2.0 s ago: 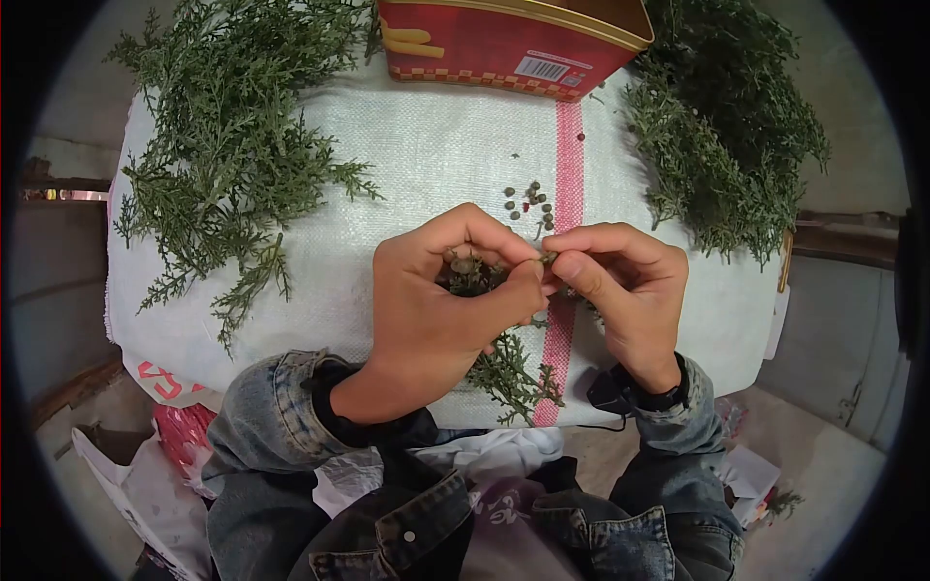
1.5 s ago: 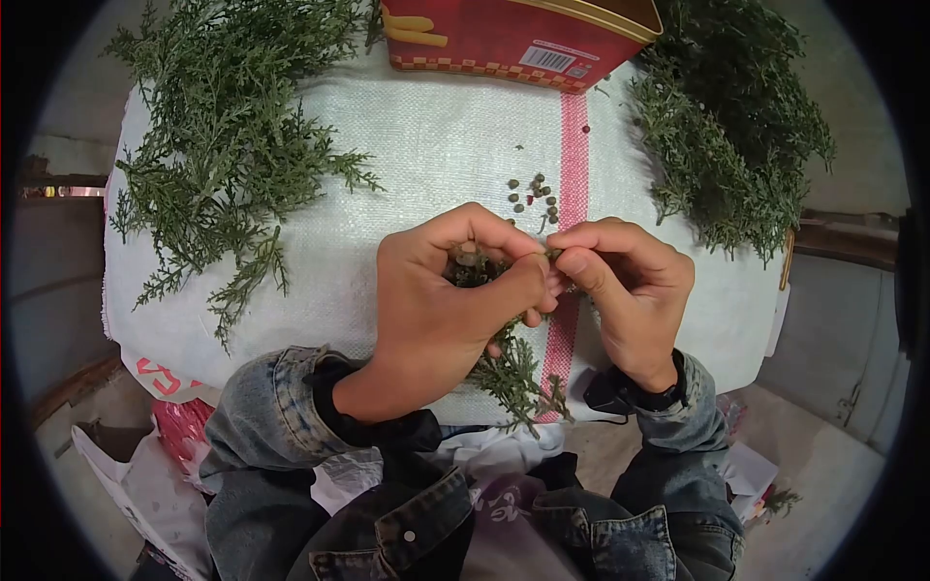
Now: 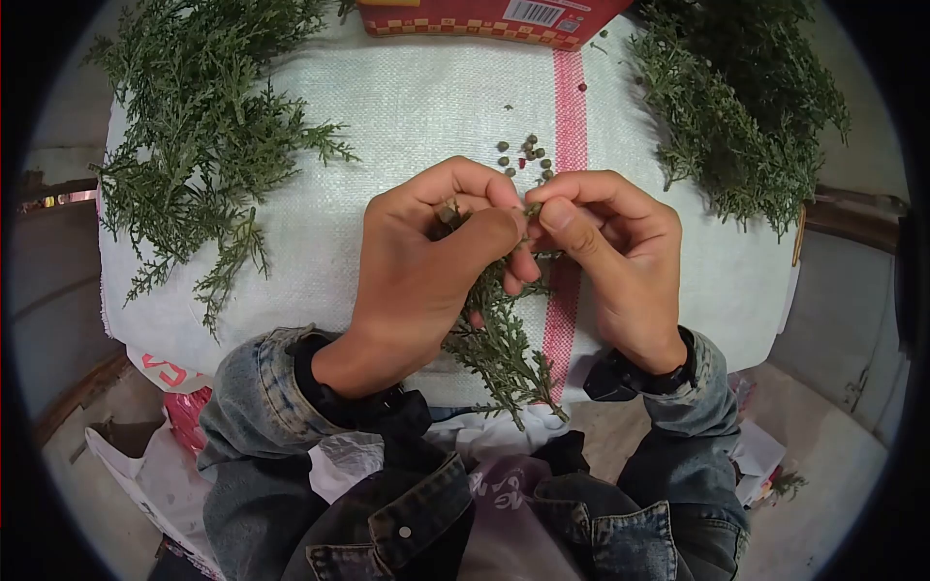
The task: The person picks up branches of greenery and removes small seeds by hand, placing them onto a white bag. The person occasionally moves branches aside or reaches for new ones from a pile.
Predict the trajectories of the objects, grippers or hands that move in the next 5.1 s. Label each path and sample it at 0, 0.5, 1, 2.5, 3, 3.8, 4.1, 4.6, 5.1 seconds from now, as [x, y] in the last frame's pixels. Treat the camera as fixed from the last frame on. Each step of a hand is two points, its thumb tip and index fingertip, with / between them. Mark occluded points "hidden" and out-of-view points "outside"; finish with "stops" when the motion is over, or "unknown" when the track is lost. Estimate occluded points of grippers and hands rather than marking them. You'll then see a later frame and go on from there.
bunch of green cypress sprigs: [494, 331] [497, 330] [501, 329] [464, 366] [488, 352] [489, 347] [490, 352] [490, 338] [483, 328]
small green cypress sprig: hidden hidden hidden [607, 247] [617, 277] [567, 298] [569, 306] [534, 292] hidden
left hand: [514, 215]/[518, 211] [519, 215]/[518, 215] [517, 208]/[521, 215] [469, 193]/[472, 221] [550, 230]/[548, 211] [517, 212]/[530, 222] [526, 219]/[539, 229] [514, 204]/[528, 217] [499, 196]/[509, 197]
right hand: [559, 211]/[539, 191] [553, 217]/[538, 195] [566, 212]/[541, 196] [612, 252]/[625, 213] [609, 262]/[592, 243] [566, 238]/[543, 253] [555, 153]/[546, 141] [538, 159]/[529, 137] [551, 209]/[532, 185]

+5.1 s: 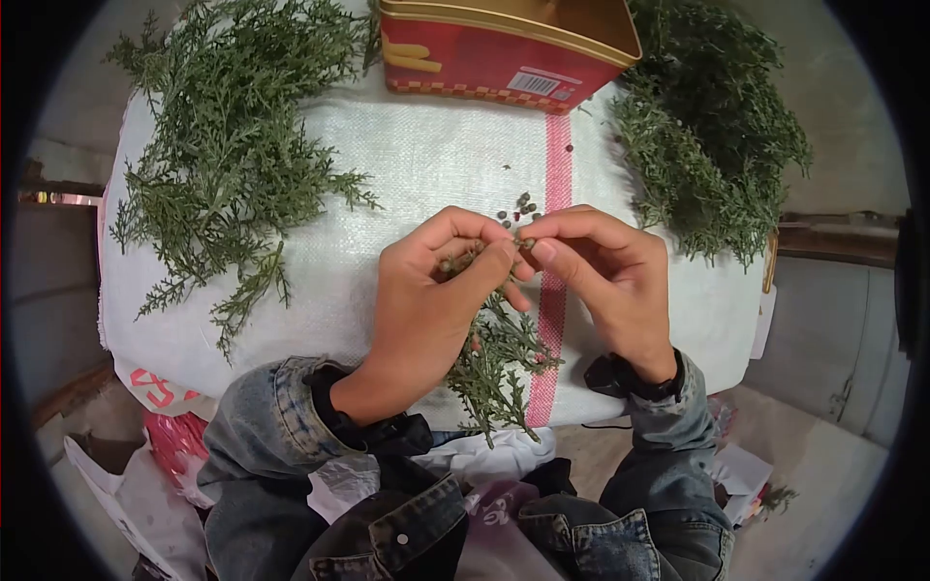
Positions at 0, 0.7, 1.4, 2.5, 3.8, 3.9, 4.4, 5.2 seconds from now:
left hand: [505, 247]/[512, 247] [514, 257]/[515, 251] [522, 264]/[517, 256] [519, 261]/[512, 258] [515, 256]/[521, 258] stops

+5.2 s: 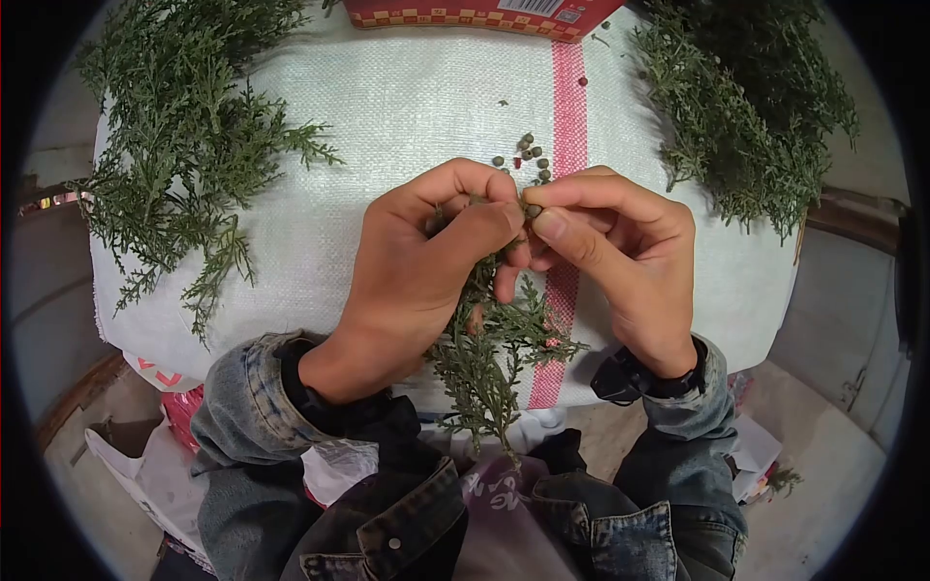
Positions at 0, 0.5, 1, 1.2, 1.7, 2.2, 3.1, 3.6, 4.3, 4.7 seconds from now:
small bunch of cypress sprigs: [218, 273] [218, 273] [218, 273] [218, 273] [218, 273] [218, 273] [294, 395] [448, 320] [439, 276] [443, 301]
left hand: [514, 211]/[524, 217] [484, 249]/[492, 245] [581, 406]/[620, 342] [563, 352]/[590, 329] [517, 447]/[549, 440] [181, 427]/[204, 385] [215, 440]/[211, 422] [306, 425]/[361, 400] [463, 156]/[492, 176] [461, 179]/[482, 194]
right hand: [552, 229]/[532, 186] [461, 400]/[464, 183] unknown

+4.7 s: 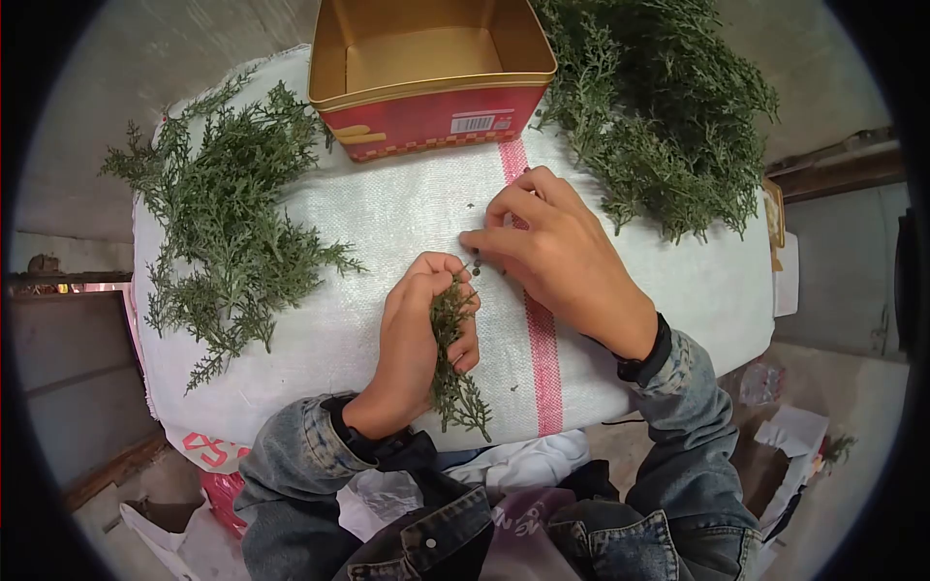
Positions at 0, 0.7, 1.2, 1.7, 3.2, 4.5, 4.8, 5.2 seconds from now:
small bunch of cypress sprigs: [455, 360] [473, 361] [478, 358] [471, 369] stops
left hand: [445, 273]/[461, 279] [472, 286]/[473, 281] [480, 289]/[478, 284] [461, 279]/[472, 288] [465, 291]/[477, 292] [467, 290]/[481, 288] [464, 284]/[483, 281] [464, 276]/[475, 277]
right hand: [507, 259]/[486, 241] [508, 256]/[497, 241] [512, 241]/[498, 225] [501, 277]/[486, 253] unknown

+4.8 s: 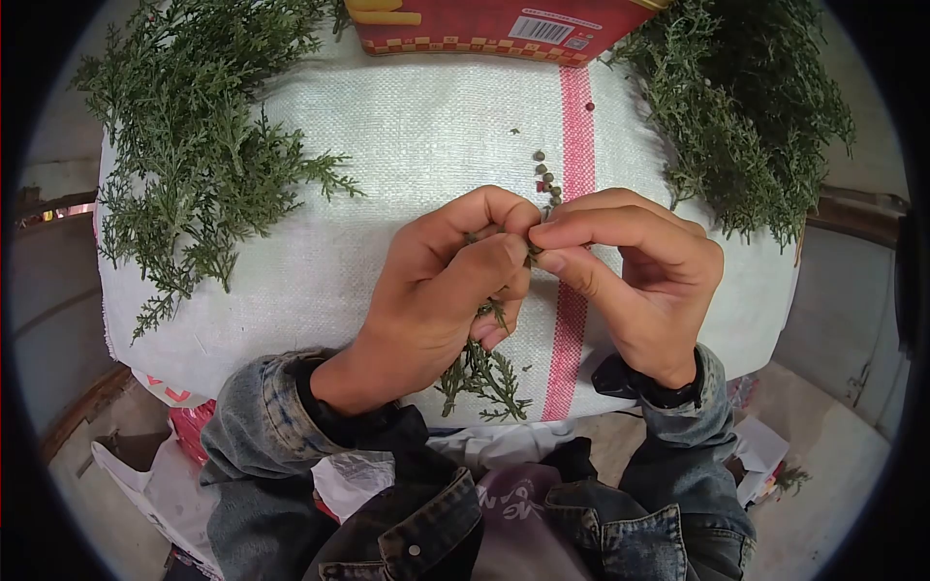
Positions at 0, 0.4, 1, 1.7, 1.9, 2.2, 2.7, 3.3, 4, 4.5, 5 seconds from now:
small bunch of cypress sprigs: [482, 343] [476, 345] [488, 338] [495, 321] [488, 313] [461, 310] [442, 318] [449, 329] [438, 303] [441, 309] [448, 303]
left hand: [511, 239]/[537, 238] [513, 227]/[526, 230] [526, 239]/[520, 228] [553, 245]/[540, 204] [522, 232]/[517, 201] [488, 187]/[500, 189] [478, 202]/[503, 237] [484, 220]/[479, 219] [507, 261]/[493, 248] [509, 269]/[502, 254] [508, 250]/[501, 239]
right hand: [552, 263]/[554, 232] [545, 251]/[543, 220] [563, 262]/[557, 226] [602, 216]/[575, 182] [602, 213]/[578, 183] [619, 181]/[607, 163] [591, 169]/[578, 153] [575, 224]/[562, 193] [551, 262]/[548, 216] [548, 262]/[548, 228] [559, 254]/[552, 223]

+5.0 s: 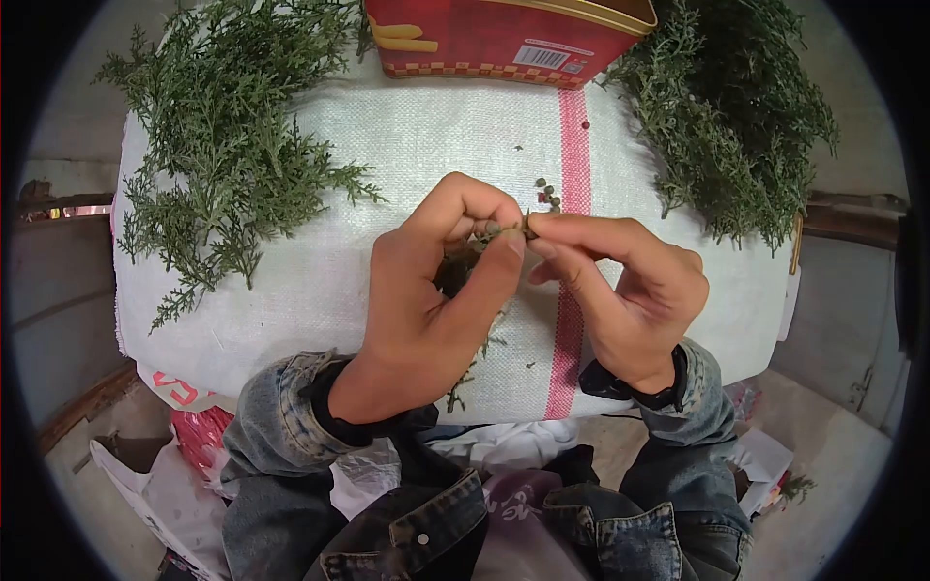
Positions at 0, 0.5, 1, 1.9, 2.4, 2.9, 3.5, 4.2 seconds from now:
small bunch of cypress sprigs: [462, 290] [472, 321] [474, 320] [464, 373] [477, 334] [318, 337] [485, 451] [472, 448]
green cypress sprig: hidden hidden hidden hidden [52, 236] [49, 180] [515, 408] [537, 427]
left hand: [513, 246]/[507, 236] [520, 235]/[517, 231] [522, 238]/[519, 235] [500, 278]/[527, 264] [525, 254]/[538, 218] [194, 159]/[287, 75] [498, 363]/[551, 303] [469, 370]/[498, 317]
right hand: [557, 249]/[549, 222] [554, 246]/[551, 217] [556, 248]/[547, 219] [226, 287]/[142, 249] unknown

